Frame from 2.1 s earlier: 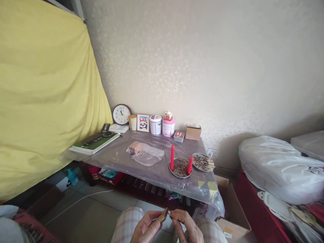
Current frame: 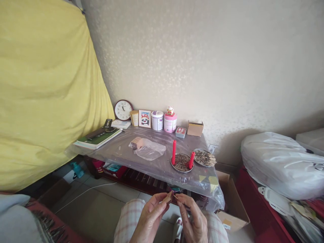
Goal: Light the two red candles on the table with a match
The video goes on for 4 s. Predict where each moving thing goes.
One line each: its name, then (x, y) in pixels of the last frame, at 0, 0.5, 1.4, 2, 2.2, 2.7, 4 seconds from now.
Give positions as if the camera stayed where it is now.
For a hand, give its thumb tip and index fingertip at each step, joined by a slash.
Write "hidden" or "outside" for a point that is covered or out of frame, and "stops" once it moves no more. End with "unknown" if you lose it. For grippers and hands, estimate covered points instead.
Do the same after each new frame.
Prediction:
small brown matchbox: (168, 198) (169, 197) (169, 195) (171, 193) (172, 193) (171, 193) (162, 199)
wooden matchstick: (174, 195) (175, 196) (188, 182) (176, 191) (176, 191) (180, 189) (198, 174)
left hand: (165, 201)/(168, 196) (164, 199)/(168, 195) (164, 197)/(168, 193) (167, 196)/(171, 191) (166, 196)/(171, 191) (166, 195)/(170, 189) (157, 201)/(160, 197)
right hand: (181, 205)/(178, 200) (181, 203)/(177, 200) (193, 188)/(191, 187) (184, 200)/(180, 195) (183, 201)/(179, 197) (187, 191)/(183, 189) (204, 179)/(201, 178)

